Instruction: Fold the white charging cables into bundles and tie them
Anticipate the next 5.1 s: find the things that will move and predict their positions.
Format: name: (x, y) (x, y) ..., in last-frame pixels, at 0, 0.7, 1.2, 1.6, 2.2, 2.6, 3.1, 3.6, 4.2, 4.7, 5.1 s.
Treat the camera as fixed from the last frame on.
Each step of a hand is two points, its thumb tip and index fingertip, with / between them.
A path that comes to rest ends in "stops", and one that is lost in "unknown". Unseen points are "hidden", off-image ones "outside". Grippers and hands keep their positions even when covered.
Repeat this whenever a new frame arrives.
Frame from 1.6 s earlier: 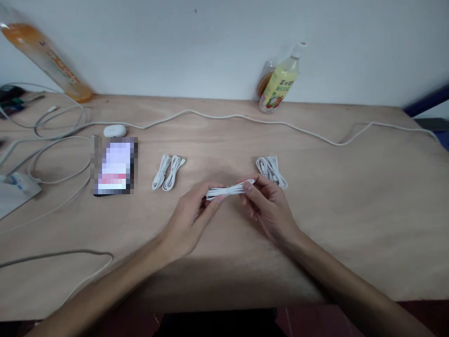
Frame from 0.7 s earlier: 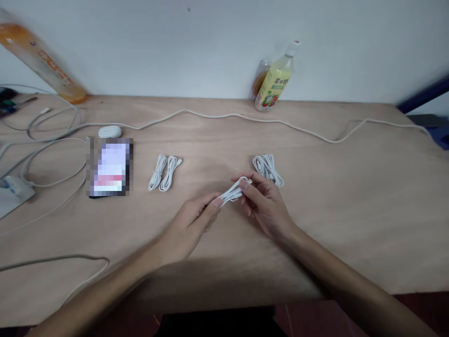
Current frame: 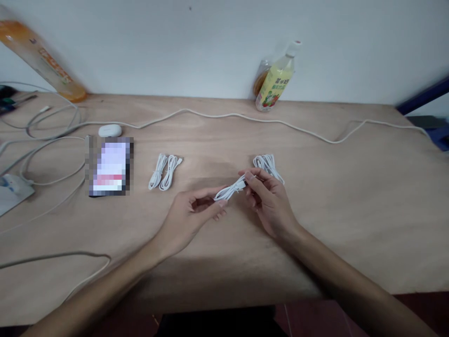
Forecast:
white bundled charging cable: (230, 189) (230, 187) (231, 191) (230, 193) (230, 196) (230, 198) (231, 198) (230, 197) (224, 194) (215, 195) (218, 192)
left hand: (229, 203)/(233, 196) (228, 200)/(230, 187) (232, 206)/(232, 190) (235, 207)/(236, 204) (232, 205)/(240, 211) (229, 203)/(245, 208) (242, 224)/(242, 223) (238, 217)/(242, 225) (238, 209)/(241, 195) (216, 191)/(221, 184) (212, 181)/(208, 174)
right hand: (241, 172)/(238, 177) (243, 173)/(235, 175) (242, 175)/(235, 178) (245, 177)/(228, 177) (245, 175)/(228, 176) (243, 176)/(229, 180) (238, 179)/(230, 187) (233, 182)/(227, 196) (229, 186)/(224, 184) (225, 194)/(224, 197) (225, 199)/(225, 194)

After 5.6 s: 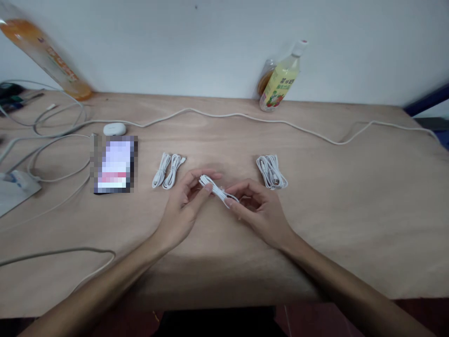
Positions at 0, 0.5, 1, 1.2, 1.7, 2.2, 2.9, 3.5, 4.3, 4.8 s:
white bundled charging cable: (218, 191) (221, 196) (221, 198) (226, 191) (224, 192) (224, 189) (255, 171) (258, 171) (253, 172) (254, 170)
left hand: (217, 183)/(217, 175) (220, 186)/(222, 174) (223, 189)/(224, 173) (226, 190)/(222, 170) (228, 191)/(224, 178) (227, 191)/(227, 183) (228, 195)/(223, 177) stops
right hand: (223, 200)/(225, 196) (226, 195)/(228, 193) (221, 201)/(226, 195) (225, 196)/(231, 190) (225, 201)/(229, 194) (226, 197)/(223, 192) (258, 171)/(254, 175) (259, 170)/(257, 171) (252, 173)/(253, 172) (256, 175)/(253, 172)

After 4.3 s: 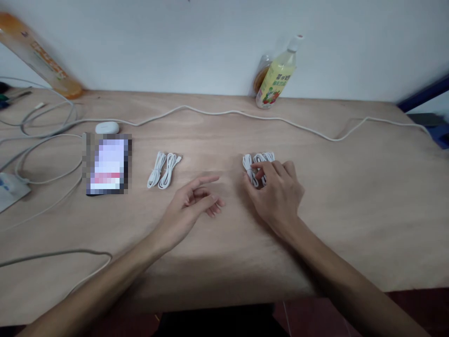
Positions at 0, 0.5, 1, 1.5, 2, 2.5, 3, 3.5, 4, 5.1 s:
white bundled charging cable: (168, 170) (168, 170) (168, 170) (168, 170) (170, 165) (174, 166) (188, 166) (220, 188) (221, 191) (223, 192)
left hand: (222, 194)/(221, 178) (222, 194)/(221, 179) (221, 193)/(219, 178) (186, 175)/(191, 167) (172, 169)/(164, 167) (174, 170)/(170, 171) (185, 169)/(190, 166) (219, 187)/(227, 185) (223, 192)/(227, 189) (229, 200)/(223, 190)
right hand: (249, 171)/(250, 170) (253, 173)/(249, 170) (252, 171)/(251, 167) (210, 229)/(211, 234) (220, 220)/(218, 229) (222, 220)/(220, 231) (221, 219)/(220, 230) (228, 194)/(224, 191) (227, 195)/(224, 195) (228, 197)/(236, 214)

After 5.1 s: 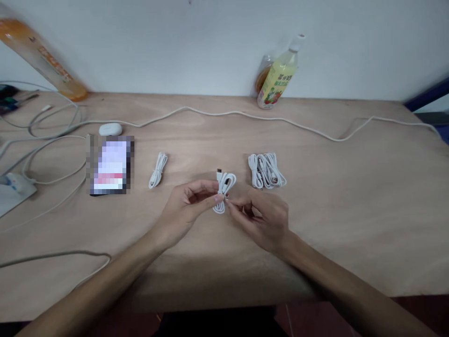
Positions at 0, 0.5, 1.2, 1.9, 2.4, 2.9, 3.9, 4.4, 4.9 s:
right hand: (228, 198)/(237, 215) (230, 199)/(235, 215) (227, 202)/(228, 207) (227, 202)/(229, 211) (230, 194)/(230, 197) (226, 197)/(233, 196) (229, 202)/(224, 203) (233, 193)/(229, 199) (229, 192)/(227, 195)

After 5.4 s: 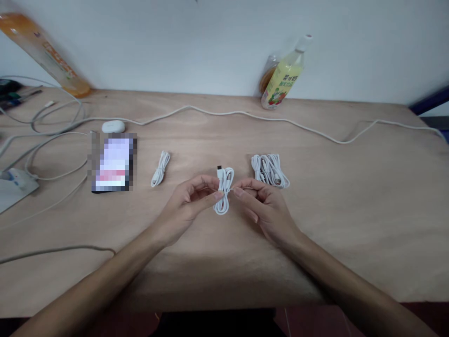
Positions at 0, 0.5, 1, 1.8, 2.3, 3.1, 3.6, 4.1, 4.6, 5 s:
white bundled charging cable: (224, 191) (225, 190) (223, 193) (225, 192) (223, 197) (220, 197) stops
thin white twist tie: (228, 190) (230, 193) (228, 196) (227, 196) (229, 196) (228, 196) (227, 198) stops
left hand: (230, 195)/(224, 189) (233, 198)/(225, 191) (234, 198)/(234, 196) (232, 197)/(238, 197) (233, 198)/(237, 198) (234, 197)/(232, 202) (234, 197)/(230, 206) (234, 197)/(230, 207) (235, 197)/(234, 207) (235, 198)/(234, 209)
right hand: (231, 187)/(228, 194) (231, 190)/(228, 198) (226, 195)/(229, 202) (228, 196)/(231, 201) (233, 195)/(233, 202) (232, 197)/(229, 198) (234, 197)/(229, 200) (233, 198)/(229, 201) (233, 199)/(230, 205) (232, 200)/(228, 208)

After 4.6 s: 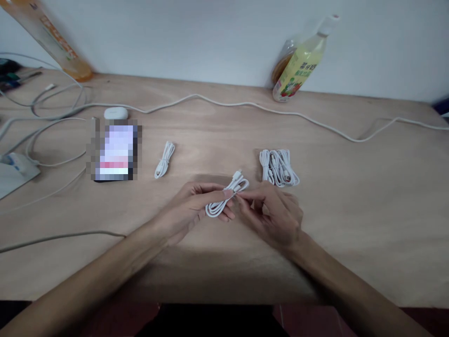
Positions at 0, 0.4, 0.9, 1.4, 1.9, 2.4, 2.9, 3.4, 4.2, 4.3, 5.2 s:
white bundled charging cable: (227, 194) (227, 195) (226, 192) (225, 192) (227, 190) (227, 192) (227, 192) (226, 187) (224, 191) (223, 192) (163, 163)
thin white twist tie: (234, 194) (234, 195) (233, 192) (233, 193) (234, 193) (234, 194) (234, 193) (233, 190) hidden hidden (201, 189)
left hand: (244, 192)/(241, 203) (244, 194)/(242, 204) (240, 191)/(236, 198) (241, 190)/(238, 200) (240, 190)/(240, 197) (240, 191)/(242, 197) (243, 190)/(242, 203) (231, 186)/(233, 189) (226, 189)/(238, 190) (226, 185)/(233, 191) (189, 152)/(168, 179)
right hand: (240, 194)/(238, 200) (239, 196)/(235, 203) (242, 190)/(235, 194) (243, 192)/(237, 197) (241, 192)/(237, 195) (242, 191)/(237, 197) (239, 192)/(238, 198) (245, 195)/(247, 189) (234, 191)/(231, 191) (235, 191)/(231, 190) (220, 193)/(212, 191)

